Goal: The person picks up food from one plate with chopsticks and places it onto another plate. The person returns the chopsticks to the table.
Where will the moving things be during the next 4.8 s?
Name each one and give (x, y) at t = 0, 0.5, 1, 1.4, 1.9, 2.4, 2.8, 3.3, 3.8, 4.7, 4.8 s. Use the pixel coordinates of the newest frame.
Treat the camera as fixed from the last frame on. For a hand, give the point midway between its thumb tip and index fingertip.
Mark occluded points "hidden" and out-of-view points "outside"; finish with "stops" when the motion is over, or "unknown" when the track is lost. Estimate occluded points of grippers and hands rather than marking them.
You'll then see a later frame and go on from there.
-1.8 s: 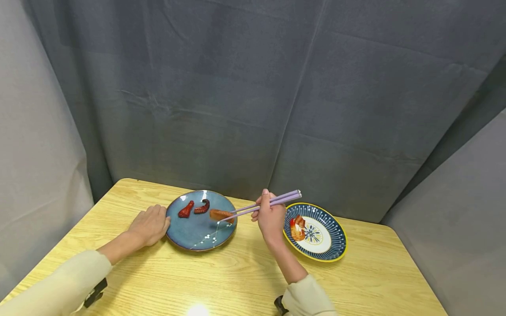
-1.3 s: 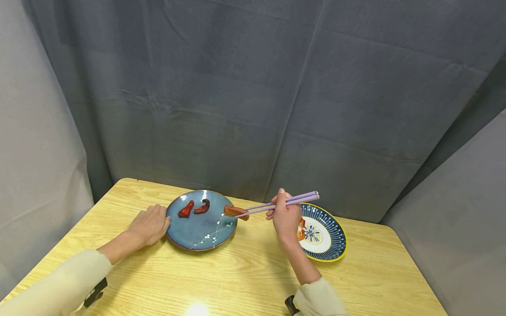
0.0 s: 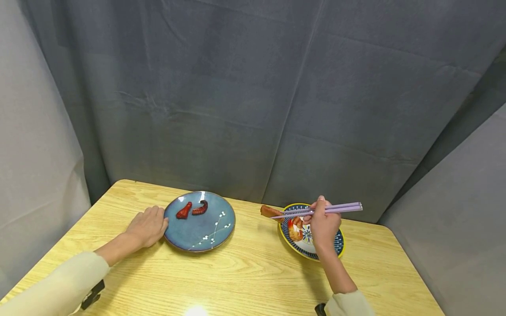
purple chopsticks: (319, 211) (330, 214) (341, 217) (350, 218) (352, 220) (353, 222) (351, 223) (349, 223) (347, 221) (353, 220) (353, 218)
brown sausage: (272, 213) (285, 214) (296, 217) (306, 217) (311, 219) (313, 221) stops
right hand: (322, 200) (334, 203) (346, 206) (354, 207) (358, 210) (359, 212) (357, 213) (355, 213) (353, 211) (357, 209) (354, 207)

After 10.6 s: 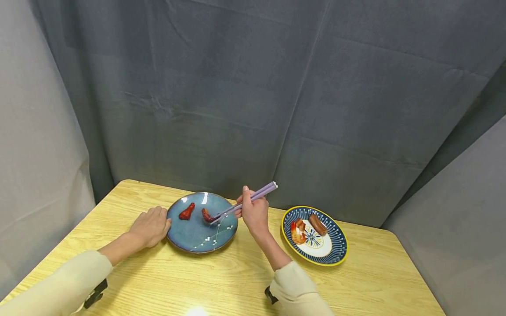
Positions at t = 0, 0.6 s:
purple chopsticks: (244, 203) (260, 202)
curled dark red octopus tentacle: (209, 217) (222, 213)
right hand: (249, 193) (266, 192)

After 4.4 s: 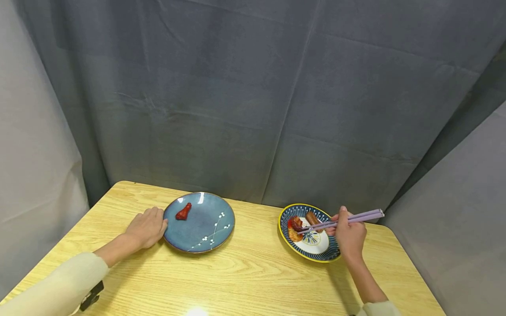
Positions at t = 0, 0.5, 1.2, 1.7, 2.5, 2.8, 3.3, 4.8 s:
purple chopsticks: (341, 222) (346, 224) (350, 227) (351, 228) (351, 227) (352, 226) (354, 220) (304, 201)
curled dark red octopus tentacle: (298, 226) (303, 228) (308, 230) (309, 231) (309, 231) (310, 232) (310, 233) hidden
right hand: (343, 211) (349, 214) (354, 216) (355, 217) (354, 217) (354, 216) (354, 210) (305, 193)

